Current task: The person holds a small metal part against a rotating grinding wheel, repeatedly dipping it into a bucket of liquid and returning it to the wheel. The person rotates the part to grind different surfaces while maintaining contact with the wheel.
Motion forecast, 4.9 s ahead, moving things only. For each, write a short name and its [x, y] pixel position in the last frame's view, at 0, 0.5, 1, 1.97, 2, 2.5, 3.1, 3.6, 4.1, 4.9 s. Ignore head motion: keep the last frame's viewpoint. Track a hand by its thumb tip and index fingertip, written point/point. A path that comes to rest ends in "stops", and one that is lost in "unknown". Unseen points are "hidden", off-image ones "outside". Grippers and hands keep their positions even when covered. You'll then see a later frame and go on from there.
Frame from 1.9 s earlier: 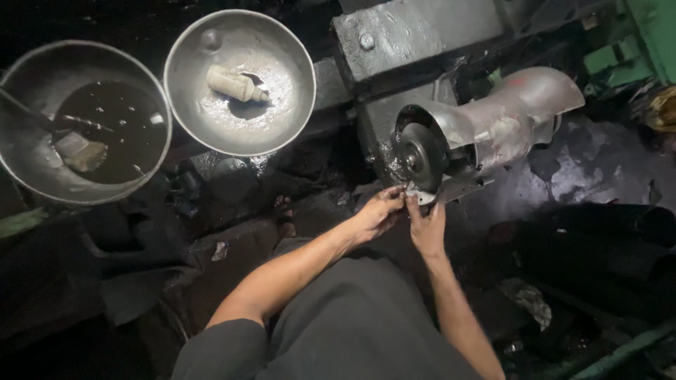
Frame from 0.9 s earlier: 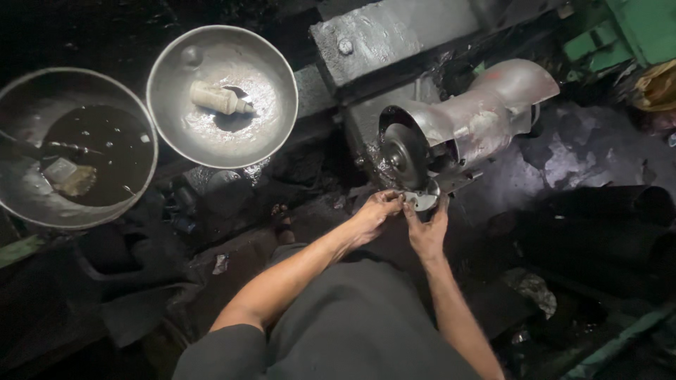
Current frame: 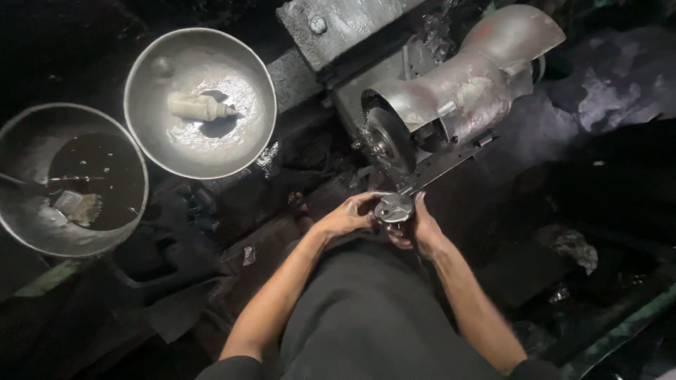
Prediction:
small metal disc with shaft: [394, 208] [392, 186] [393, 188] [399, 188] [400, 188] [398, 196] [387, 185] [391, 184] [394, 187] [388, 184]
left hand: [378, 218]/[388, 196] [380, 189]/[385, 183] [383, 193]/[385, 191] [391, 188]/[388, 193] [391, 188]/[388, 193] [381, 209]/[383, 201] [376, 197]/[368, 189] [383, 190]/[376, 180] [384, 198]/[381, 187] [381, 195]/[375, 188]
right hand: [423, 191]/[384, 213] [404, 190]/[397, 197] [404, 191]/[403, 203] [411, 183]/[407, 200] [412, 183]/[407, 198] [410, 201]/[400, 209] [401, 182]/[390, 200] [403, 185]/[397, 200] [407, 192]/[401, 210] [401, 187]/[393, 202]

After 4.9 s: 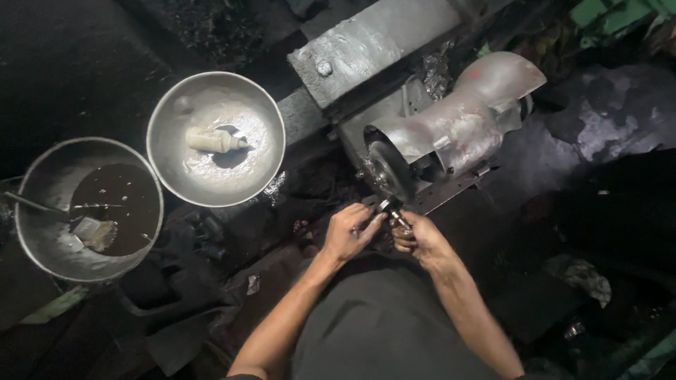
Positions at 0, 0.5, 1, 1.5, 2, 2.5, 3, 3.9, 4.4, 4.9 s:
left hand: [381, 217]/[376, 211] [379, 208]/[374, 200] [376, 216]/[378, 203] [379, 209]/[375, 200] [385, 205]/[379, 200] [382, 224]/[383, 209] [374, 212]/[375, 203] [388, 200]/[385, 195] [383, 223]/[384, 208] [374, 212]/[374, 205]

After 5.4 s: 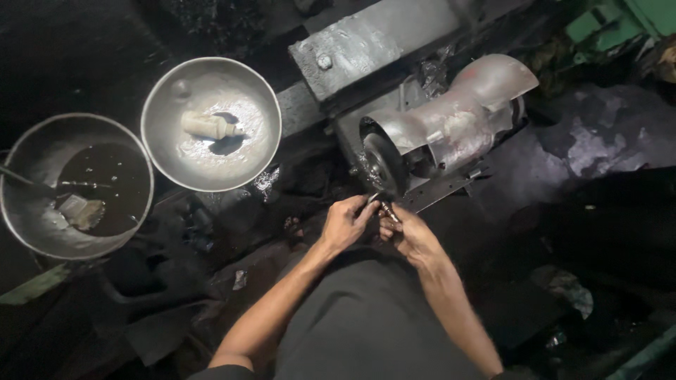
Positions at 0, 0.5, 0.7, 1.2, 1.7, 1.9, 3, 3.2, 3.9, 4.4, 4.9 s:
left hand: [375, 204]/[372, 199] [385, 204]/[380, 197] [379, 219]/[377, 205] [368, 210]/[369, 203] [376, 205]/[373, 199] [384, 205]/[380, 203] [380, 200]/[375, 193] [389, 202]/[383, 198] [371, 211]/[369, 205] [383, 208]/[377, 205] [370, 211]/[370, 200]
right hand: [392, 203]/[383, 214] [399, 206]/[387, 219] [398, 216]/[389, 221] [388, 201]/[378, 213] [391, 203]/[386, 218] [396, 205]/[394, 221] [391, 202]/[389, 216] [397, 208]/[397, 220] [388, 207]/[382, 219] [397, 211]/[391, 219] [388, 210]/[381, 223]

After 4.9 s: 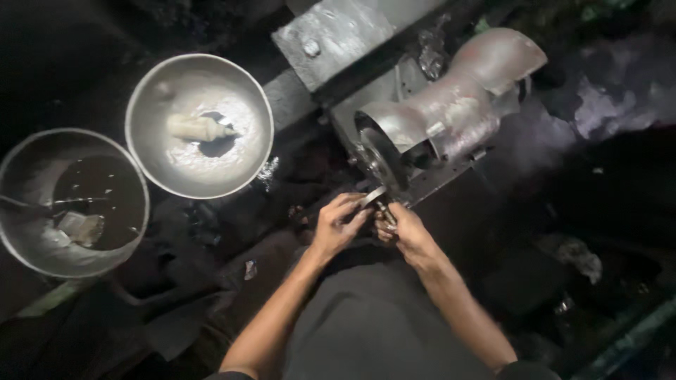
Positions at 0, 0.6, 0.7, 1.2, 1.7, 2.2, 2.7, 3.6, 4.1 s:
small metal disc with shaft: [375, 199] [382, 194] [384, 196] [376, 201] [376, 197] [379, 202] [377, 194] [372, 192] [390, 202]
left hand: [368, 210]/[367, 198] [379, 198]/[374, 196] [381, 199]/[377, 195] [368, 216]/[369, 207] [374, 198]/[369, 195] [372, 215]/[367, 204] [370, 199]/[364, 195] [368, 203]/[363, 193] [384, 210]/[379, 199]
right hand: [387, 203]/[381, 218] [390, 207]/[389, 211] [388, 211]/[389, 213] [388, 203]/[378, 223] [387, 201]/[385, 210] [394, 208]/[384, 223] [387, 200]/[384, 209] [385, 199]/[382, 211] [400, 207]/[393, 224]

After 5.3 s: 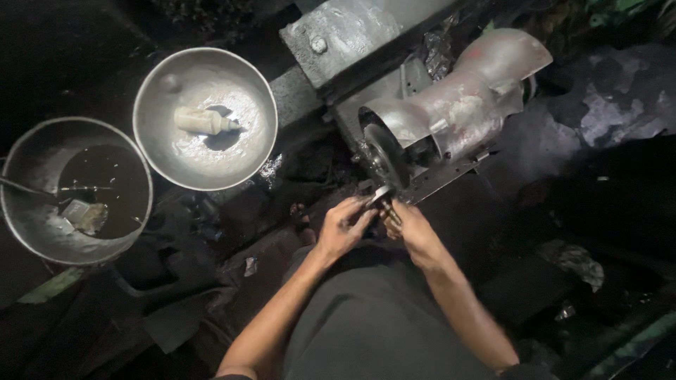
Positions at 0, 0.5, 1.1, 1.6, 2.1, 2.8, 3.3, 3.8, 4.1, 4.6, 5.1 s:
small metal disc with shaft: [381, 196] [390, 193] [388, 196] [389, 207] [403, 204] [394, 193] [396, 191] [403, 190] [406, 198] [397, 184] [397, 186]
left hand: [375, 210]/[373, 195] [388, 196]/[384, 188] [383, 201]/[381, 192] [382, 200]/[383, 203] [385, 195]/[403, 201] [376, 180]/[396, 189] [377, 174]/[395, 184] [391, 186]/[398, 191] [391, 190]/[402, 194] [380, 180]/[391, 186] [387, 179]/[399, 186]
right hand: [395, 199]/[387, 218] [400, 194]/[394, 208] [395, 199]/[390, 216] [412, 212]/[412, 218] [417, 199]/[421, 197] [403, 196]/[407, 187] [406, 191]/[407, 187] [411, 198]/[412, 200] [415, 202]/[416, 201] [406, 187]/[405, 190] [410, 188]/[409, 186]

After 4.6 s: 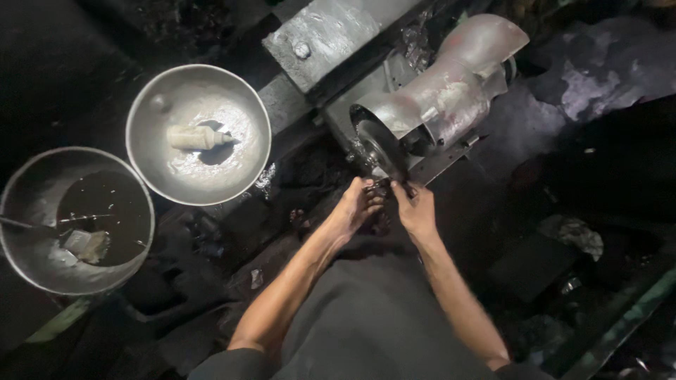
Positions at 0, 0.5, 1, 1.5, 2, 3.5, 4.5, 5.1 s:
left hand: [367, 182]/[379, 186] [374, 180]/[386, 185] [373, 190]/[386, 190] [380, 181]/[390, 181] [377, 192]/[389, 191] [368, 175]/[397, 179] [363, 172]/[391, 180] [379, 174]/[396, 182]
right hand: [394, 185]/[393, 188] [397, 186]/[396, 184] [391, 191]/[390, 184] [402, 187]/[403, 179] [396, 197]/[396, 193] [397, 185]/[401, 187] [392, 188]/[394, 180] [399, 188]/[401, 173]

